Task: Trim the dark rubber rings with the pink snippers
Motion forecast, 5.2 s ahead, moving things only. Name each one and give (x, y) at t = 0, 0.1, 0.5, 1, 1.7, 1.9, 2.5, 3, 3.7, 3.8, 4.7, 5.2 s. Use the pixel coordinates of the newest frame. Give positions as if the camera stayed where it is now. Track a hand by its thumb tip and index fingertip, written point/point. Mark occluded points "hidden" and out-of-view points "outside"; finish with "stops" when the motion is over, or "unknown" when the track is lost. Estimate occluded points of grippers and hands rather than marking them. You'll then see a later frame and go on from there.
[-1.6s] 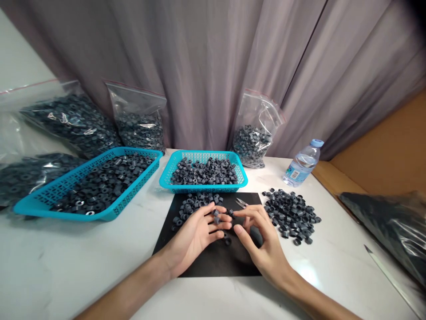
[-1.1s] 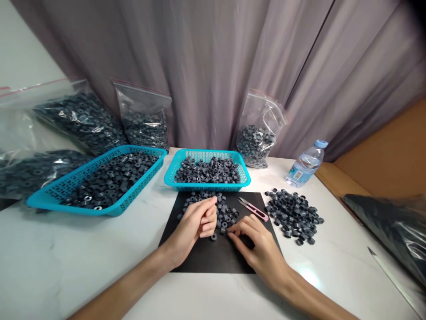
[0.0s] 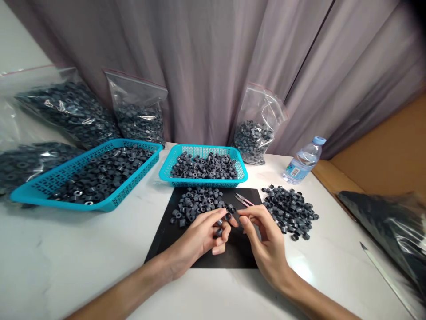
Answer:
handful of dark rubber rings: (219, 229) (220, 230) (220, 230) (222, 230) (205, 220) (213, 227) (224, 229) (217, 221) (197, 226) (196, 226) (197, 224) (201, 226)
dark rubber ring: hidden hidden hidden hidden (230, 219) (231, 218) (237, 215) (231, 218) (220, 212) (217, 213) (225, 210) (223, 212)
left hand: (227, 209)/(234, 224) (227, 209)/(234, 224) (225, 209)/(235, 224) (226, 210)/(233, 224) (218, 205)/(210, 222) (224, 211)/(224, 223) (229, 217)/(234, 224) (224, 209)/(233, 214) (203, 212)/(214, 208) (203, 209)/(214, 208) (201, 205)/(215, 208) (204, 217)/(219, 210)
right hand: (244, 220)/(239, 216) (244, 221)/(240, 216) (243, 224)/(238, 216) (242, 231)/(237, 211) (235, 220)/(231, 218) (237, 218)/(234, 217) (244, 219)/(243, 213) (247, 216)/(247, 212) (227, 218)/(224, 209) (225, 220)/(222, 208) (229, 217)/(226, 209) (233, 219)/(229, 214)

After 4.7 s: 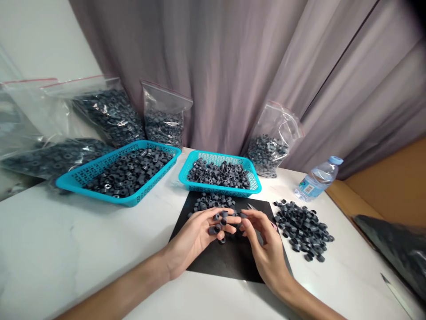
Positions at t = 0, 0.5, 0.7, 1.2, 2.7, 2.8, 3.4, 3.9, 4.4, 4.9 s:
handful of dark rubber rings: (217, 225) (221, 228) (221, 230) (226, 231) (212, 228) (212, 228) (221, 240) (224, 238) stops
dark rubber ring: (242, 216) (241, 217) (243, 218) (239, 225) hidden hidden hidden hidden hidden hidden
dark rubber ring: hidden hidden hidden hidden (224, 238) (224, 239) (232, 233) (239, 230) (245, 227) (244, 227)
left hand: (221, 207)/(234, 212) (224, 220)/(238, 215) (225, 219)/(239, 216) (229, 213)/(245, 219) (223, 211)/(219, 226) (224, 211)/(221, 226) (236, 223)/(240, 234) (232, 222)/(243, 231) (233, 223)/(242, 223) (233, 227)/(244, 222)
right hand: (246, 223)/(243, 215) (250, 226)/(247, 220) (247, 228)/(246, 219) (244, 237)/(242, 223) (230, 242)/(225, 240) (232, 241)/(227, 240) (240, 235)/(233, 229) (248, 234)/(244, 230) (250, 234)/(245, 222) (249, 234)/(246, 226)

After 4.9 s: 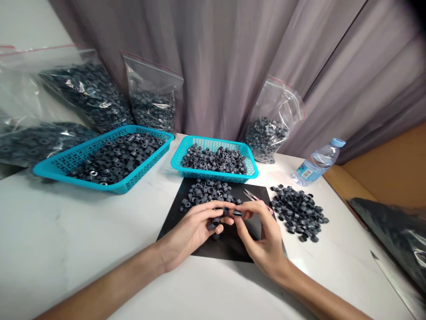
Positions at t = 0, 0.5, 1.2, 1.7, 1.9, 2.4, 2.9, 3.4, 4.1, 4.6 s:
handful of dark rubber rings: (215, 222) (214, 225) (211, 212) (207, 215) (206, 217) (212, 225) (215, 225) (212, 223) stops
dark rubber ring: (237, 212) (227, 214) hidden hidden hidden hidden hidden hidden hidden hidden
dark rubber ring: hidden hidden hidden (217, 227) (220, 226) (232, 216) (233, 218) (231, 215) (236, 208) (233, 214)
left hand: (225, 213)/(236, 207) (223, 216)/(236, 209) (215, 201)/(218, 204) (221, 203)/(220, 205) (221, 203)/(226, 202) (226, 207)/(230, 217) (225, 207)/(232, 215) (230, 208)/(235, 218) (227, 209)/(235, 213) (222, 207)/(233, 210)
right hand: (242, 219)/(238, 211) (236, 217)/(229, 208) (221, 248)/(212, 240) (226, 233)/(217, 232) (228, 230)/(220, 227) (243, 222)/(235, 215) (243, 222)/(237, 213) (244, 220)/(235, 216) (247, 214)/(242, 211) (242, 222)/(238, 223)

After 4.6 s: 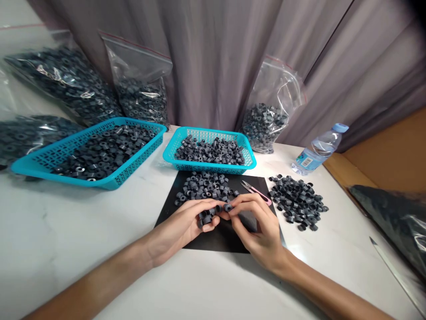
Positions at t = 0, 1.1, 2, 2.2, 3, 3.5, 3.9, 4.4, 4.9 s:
left hand: (217, 201)/(228, 204) (224, 203)/(229, 213) (217, 199)/(224, 204) (218, 201)/(224, 206) (212, 196)/(220, 203) (213, 197)/(215, 208) (221, 203)/(224, 217) (220, 198)/(224, 215) (219, 200)/(220, 212)
right hand: (237, 215)/(233, 216) (233, 211)/(218, 206) (233, 211)/(230, 202) (232, 208)/(229, 207) (233, 209)/(229, 201) (222, 219)/(222, 215) (238, 207)/(234, 205) (236, 204)/(231, 203) (229, 209)/(232, 204)

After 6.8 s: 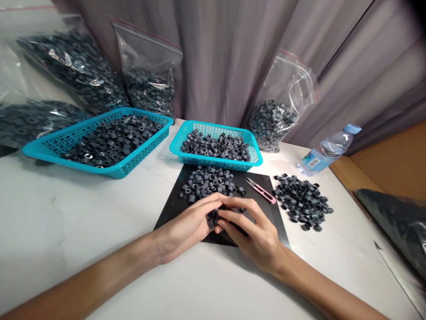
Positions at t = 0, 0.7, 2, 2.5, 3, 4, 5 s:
dark rubber ring: hidden hidden hidden (241, 204) (243, 201) (227, 214) (243, 198)
left hand: (225, 200)/(235, 203) (226, 201)/(233, 205) (229, 200)/(228, 209) (226, 194)/(229, 209) (224, 195)/(223, 212) (229, 206)/(232, 213) (233, 204)/(240, 209)
right hand: (228, 223)/(220, 215) (228, 229)/(223, 228) (235, 220)/(230, 209) (243, 210)/(243, 201) (239, 207)/(242, 203) (236, 220)/(232, 214) (245, 208)/(251, 202)

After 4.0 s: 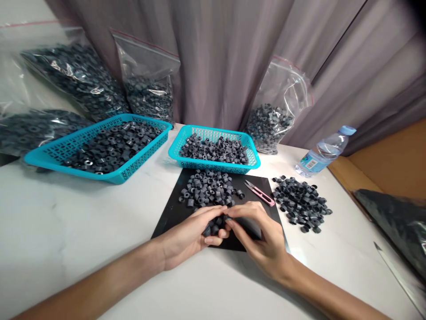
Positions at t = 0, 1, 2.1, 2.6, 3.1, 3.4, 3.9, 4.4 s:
dark rubber ring: (226, 218) (242, 202) hidden hidden hidden hidden hidden hidden
left hand: (228, 209)/(231, 217) (232, 208)/(239, 212) (230, 210)/(233, 209) (224, 210)/(232, 209) (229, 206)/(234, 209) (232, 209)/(237, 212) (226, 206)/(227, 217) (225, 206)/(227, 216)
right hand: (235, 224)/(231, 218) (244, 212)/(250, 206) (226, 225)/(217, 219) (227, 221)/(219, 208) (228, 225)/(224, 224) (226, 225)/(222, 224) (244, 199)/(244, 192) (248, 198)/(246, 198)

